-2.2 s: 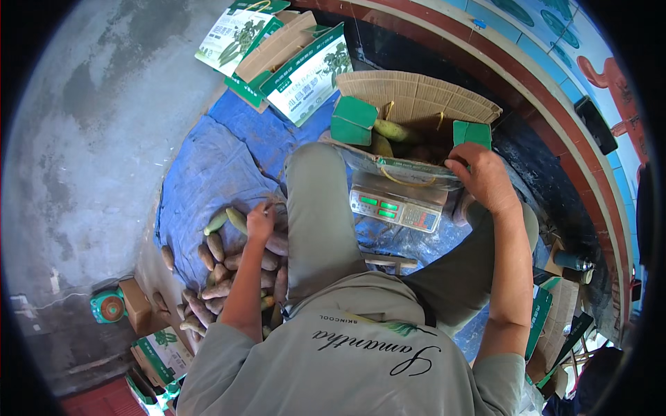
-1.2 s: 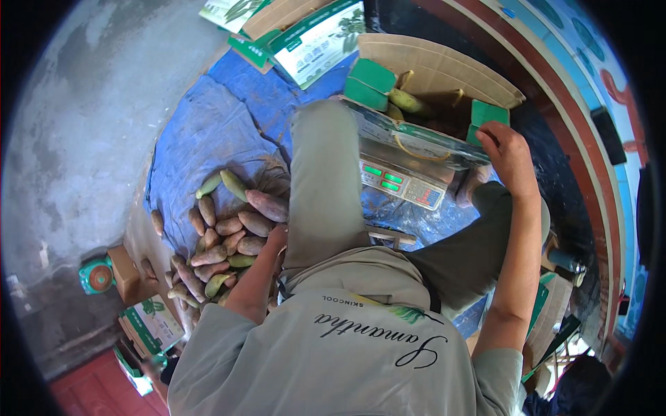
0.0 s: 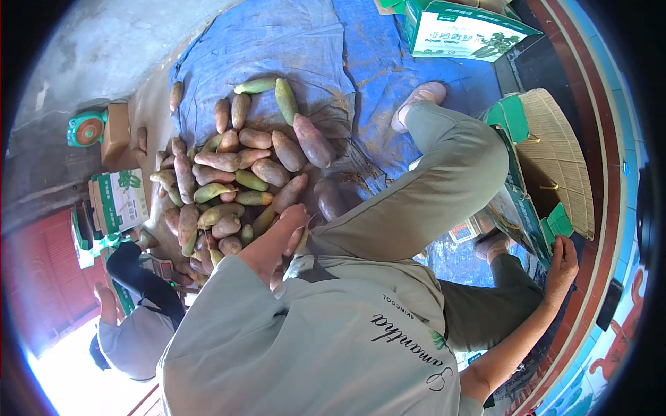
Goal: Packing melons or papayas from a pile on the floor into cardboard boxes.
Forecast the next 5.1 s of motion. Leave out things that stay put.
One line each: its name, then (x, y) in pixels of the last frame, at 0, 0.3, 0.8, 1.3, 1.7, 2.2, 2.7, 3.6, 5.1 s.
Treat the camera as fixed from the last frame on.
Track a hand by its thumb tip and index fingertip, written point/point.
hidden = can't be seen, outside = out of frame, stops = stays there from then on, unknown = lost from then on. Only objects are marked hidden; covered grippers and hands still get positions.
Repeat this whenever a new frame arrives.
green papaya with stem: (302, 245) (302, 245) (302, 245) (301, 251) (299, 247) (312, 210) (327, 150) (604, 177) (534, 183)
left hand: (309, 218)/(306, 213) (290, 219)/(286, 215) (298, 219)/(294, 216) (321, 231)/(316, 227) (310, 230)/(311, 229) (313, 195)/(314, 197) (309, 122)/(316, 130) unknown
right hand: (562, 241)/(561, 237) (563, 239)/(563, 235) (567, 240)/(566, 236) (567, 240)/(565, 236) (563, 239)/(562, 236) (559, 241)/(560, 238) (553, 246)/(555, 244) (546, 244)/(549, 243) (546, 242)/(548, 241)

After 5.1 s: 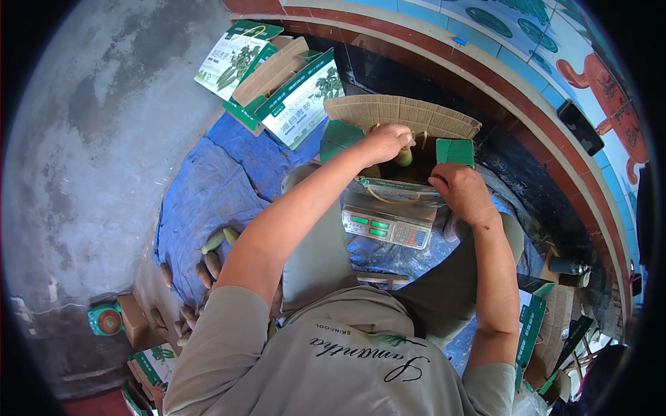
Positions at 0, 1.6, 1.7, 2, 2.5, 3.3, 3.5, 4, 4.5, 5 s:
green papaya with stem: (403, 156) (393, 146) stops
left hand: (410, 137)/(412, 145) (310, 135)/(308, 129) (309, 135)/(307, 129) (308, 133)/(306, 127) (266, 126)/(267, 119) (281, 285)/(281, 286) (284, 289)/(284, 291) (270, 297)/(269, 299) (280, 313)/(278, 316) (300, 326)/(300, 328)
right hand: (437, 181)/(442, 178) (445, 169)/(449, 166) (446, 169)/(450, 166) (447, 167)/(451, 164) (443, 165)/(446, 161) (458, 157)/(457, 153) (453, 157)/(453, 153) (461, 157)/(460, 154) (463, 158)/(463, 153) (464, 151)/(463, 148)

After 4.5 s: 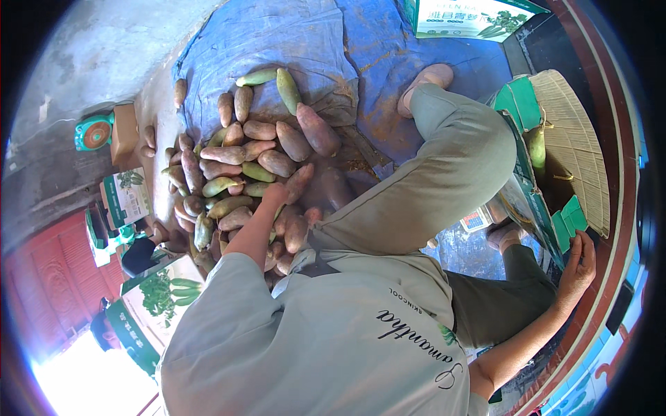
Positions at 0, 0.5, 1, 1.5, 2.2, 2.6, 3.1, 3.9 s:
reddish-brown papaya: (296, 233) (296, 233) (297, 241) (305, 240) (304, 119) (509, 75) (531, 168) (531, 168)
left hand: (289, 190)/(285, 190) (302, 214)/(300, 214) (307, 224)/(304, 215) (311, 235)/(306, 218) (306, 131)/(288, 104) (508, 88)/(498, 34) (534, 121)/(549, 99) (545, 94)/(533, 81)
right hand: (581, 238)/(582, 230) (583, 230)/(583, 223) (583, 228)/(583, 221) (582, 228)/(582, 221) (569, 232)/(571, 230) (570, 237)/(571, 236) (570, 243)/(571, 242) (585, 242)/(586, 239)

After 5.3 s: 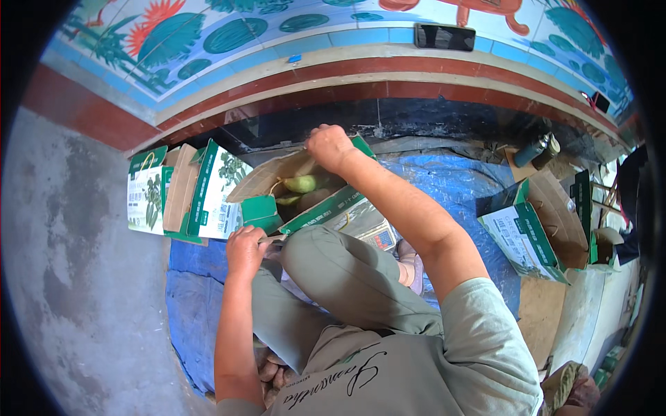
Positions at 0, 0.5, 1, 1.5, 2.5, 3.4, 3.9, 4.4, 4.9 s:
green papaya with stem: (300, 184) (366, 160) (493, 254) (515, 287) hidden hidden hidden hidden hidden
reddish-brown papaya: (315, 199) (366, 187) (480, 271) (502, 306) hidden hidden hidden hidden hidden
green cardboard box with papayas: (302, 189) (363, 177) (487, 270) (500, 294) stops
empty green cardboard box with torn flap: (533, 227) (533, 227) (533, 227) (538, 222) (347, 138) (304, 192) (304, 193) (322, 176) (322, 176)
left hand: (270, 245)/(265, 241) (305, 219)/(309, 214) (458, 281)/(459, 279) (362, 210)/(362, 201) (238, 214)/(240, 212) (233, 218)/(230, 214) (215, 219)/(219, 213) (203, 220)/(208, 213) (204, 219)/(211, 212)
right hand: (320, 150)/(320, 147) (425, 146)/(428, 146) (542, 265)/(547, 268) (548, 243)/(553, 236) (387, 162)/(386, 157) (296, 227)/(278, 213) (277, 257)/(263, 236) (275, 258)/(259, 245) (277, 268)/(255, 253)

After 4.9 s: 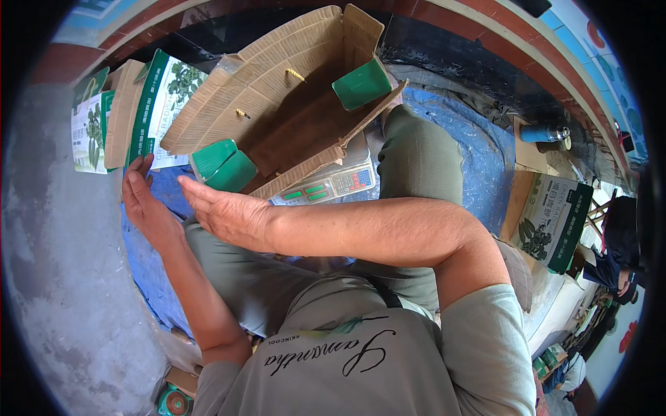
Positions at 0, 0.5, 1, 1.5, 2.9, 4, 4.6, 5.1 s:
empty green and white cardboard box: (552, 222) (552, 222) (552, 222) (552, 222) (552, 222) (556, 213) (535, 201) (506, 120)
left hand: (131, 173)/(142, 157) (134, 172)/(145, 157) (133, 178)/(145, 162) (136, 175)/(147, 159) (152, 150)/(161, 137) (154, 147)/(159, 141) (160, 150)/(164, 143) (156, 161)/(160, 151)
right hand: (230, 228)/(201, 208) (198, 193)/(187, 173) (189, 149)/(189, 136) (193, 162)/(193, 154) (483, 135)/(496, 133) (549, 239)/(553, 240) (556, 243)/(559, 240) (549, 188)/(548, 180)

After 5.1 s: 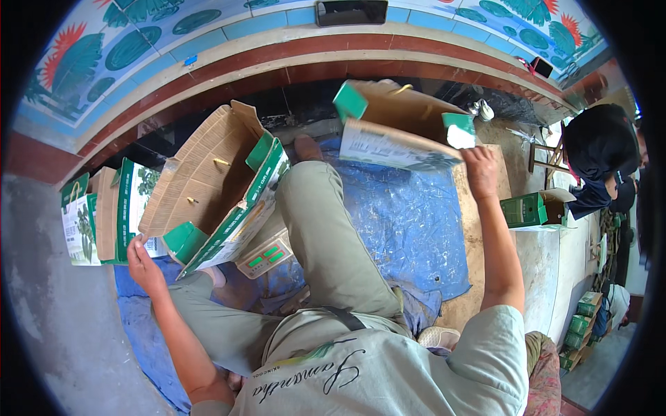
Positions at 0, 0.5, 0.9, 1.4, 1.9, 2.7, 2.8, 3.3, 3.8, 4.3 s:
empty green and white cardboard box: (404, 127) (383, 140) (397, 131) (403, 119) (403, 127) (393, 133) stops
left hand: (139, 242)/(141, 236) (143, 242)/(146, 235) (145, 243)/(149, 238) (147, 243)/(152, 238) (146, 246)/(151, 241) (146, 247)/(152, 242) stops
right hand: (470, 161)/(466, 154) (420, 160)/(416, 156) (432, 130)/(430, 129) (443, 136)/(438, 121) (431, 156)/(428, 129) (408, 148)/(407, 144) (410, 155)/(408, 141) (439, 172)/(445, 153) (468, 183)/(478, 171) (520, 206)/(536, 195)

